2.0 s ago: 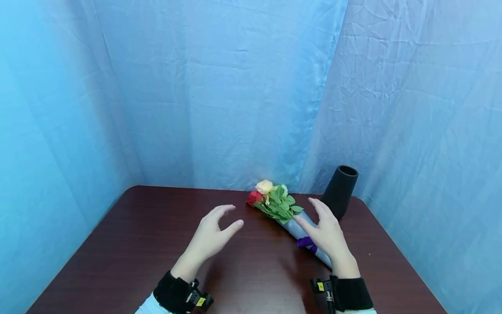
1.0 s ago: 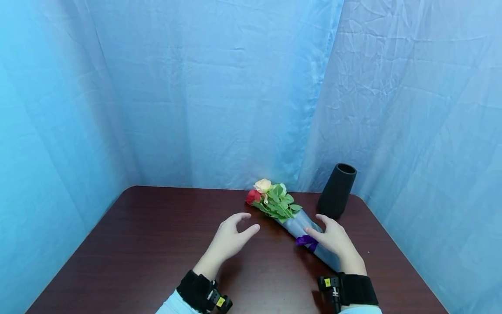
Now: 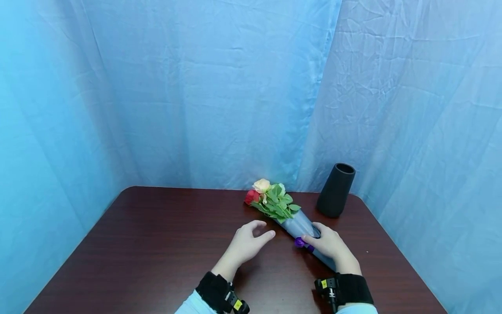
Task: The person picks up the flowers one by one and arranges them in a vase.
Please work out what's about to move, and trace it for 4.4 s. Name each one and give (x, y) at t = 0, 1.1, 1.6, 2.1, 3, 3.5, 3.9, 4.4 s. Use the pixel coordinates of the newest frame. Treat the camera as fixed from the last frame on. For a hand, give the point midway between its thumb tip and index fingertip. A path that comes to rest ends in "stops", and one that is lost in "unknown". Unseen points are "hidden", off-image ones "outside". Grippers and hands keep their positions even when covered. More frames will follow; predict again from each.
rose bouquet wrapped in gray-blue paper: (291, 222) (290, 224) (286, 226) (290, 228) (276, 230) (270, 233) (271, 233) (264, 236)
purple satin ribbon: (304, 244) (301, 248) (295, 250) (298, 250) (283, 252) (275, 254) (276, 254) (267, 259)
left hand: (272, 227) (268, 229) (262, 230) (267, 232) (253, 238) (251, 243) (255, 242) (247, 245)
right hand: (309, 229) (306, 234) (302, 239) (304, 242) (289, 248) (281, 252) (281, 253) (270, 259)

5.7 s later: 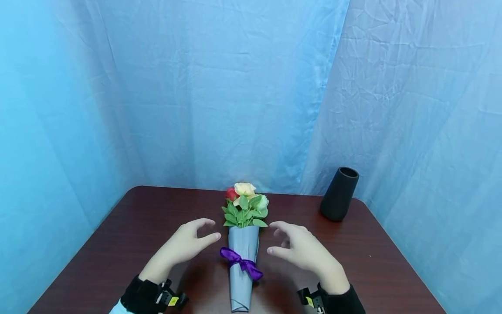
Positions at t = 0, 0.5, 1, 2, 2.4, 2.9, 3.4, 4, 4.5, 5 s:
left hand: (220, 228) (228, 232) (231, 242) (229, 253) (231, 258) (231, 261) (232, 254) (235, 250) (227, 249) (227, 248)
right hand: (269, 237) (273, 234) (265, 253) (250, 273) (248, 272) (247, 271) (245, 258) (245, 254) (248, 251) (251, 249)

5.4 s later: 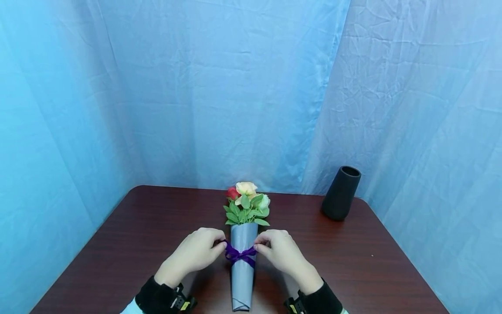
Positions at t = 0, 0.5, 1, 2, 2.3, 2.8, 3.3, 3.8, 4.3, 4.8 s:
left hand: (227, 245) (225, 243) (225, 242) (221, 239) (219, 238) (214, 235) (208, 233) (203, 229) (194, 227) (179, 226)
right hand: (255, 246) (258, 244) (260, 243) (265, 238) (267, 237) (270, 236) (274, 235) (280, 233) (285, 231) (293, 230)

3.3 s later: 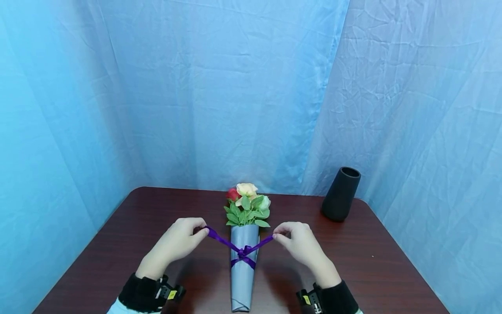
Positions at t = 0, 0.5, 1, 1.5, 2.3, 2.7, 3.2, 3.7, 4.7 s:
left hand: (209, 233) (204, 230) (195, 228) (180, 227) (176, 244) (170, 235) (167, 216) (183, 210) (219, 232)
right hand: (274, 235) (281, 233) (285, 232) (294, 231) (299, 247) (307, 237) (322, 212) (311, 210) (273, 233)

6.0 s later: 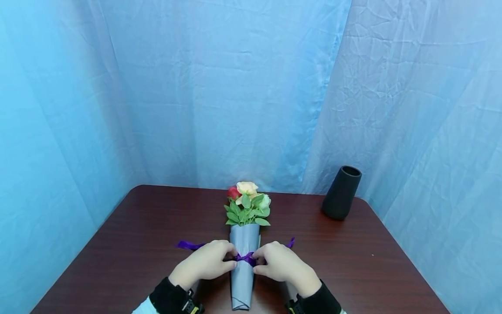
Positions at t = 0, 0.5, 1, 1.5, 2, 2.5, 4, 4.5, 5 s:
purple satin ribbon: (245, 258) (245, 259) (243, 261) (243, 258) (244, 257) (244, 258) (241, 257) (244, 251) (244, 242)
left hand: (239, 262) (239, 264) (239, 262) (236, 259) (235, 260) (239, 262) (237, 258) (231, 251) (227, 244)
right hand: (253, 265) (252, 264) (247, 265) (254, 261) (256, 262) (248, 261) (252, 259) (259, 255) (267, 246)

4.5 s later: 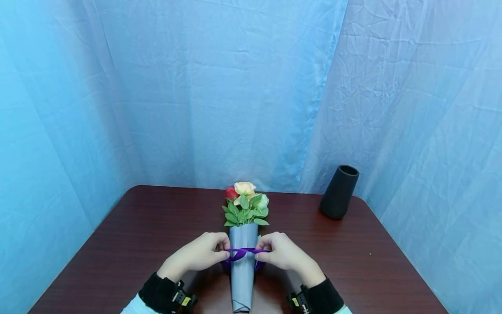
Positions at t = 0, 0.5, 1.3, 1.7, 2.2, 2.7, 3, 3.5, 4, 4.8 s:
purple satin ribbon: (242, 252) (243, 243) (244, 253) (258, 266) (258, 266) stops
left hand: (230, 253) (225, 245) (207, 230) (199, 226) (187, 220) (174, 224) (169, 231) (158, 235) (148, 225) (167, 209)
right hand: (258, 256) (265, 247) (276, 240) (284, 236) (294, 231) (310, 227) (318, 227) (330, 241) (333, 239) (321, 215)

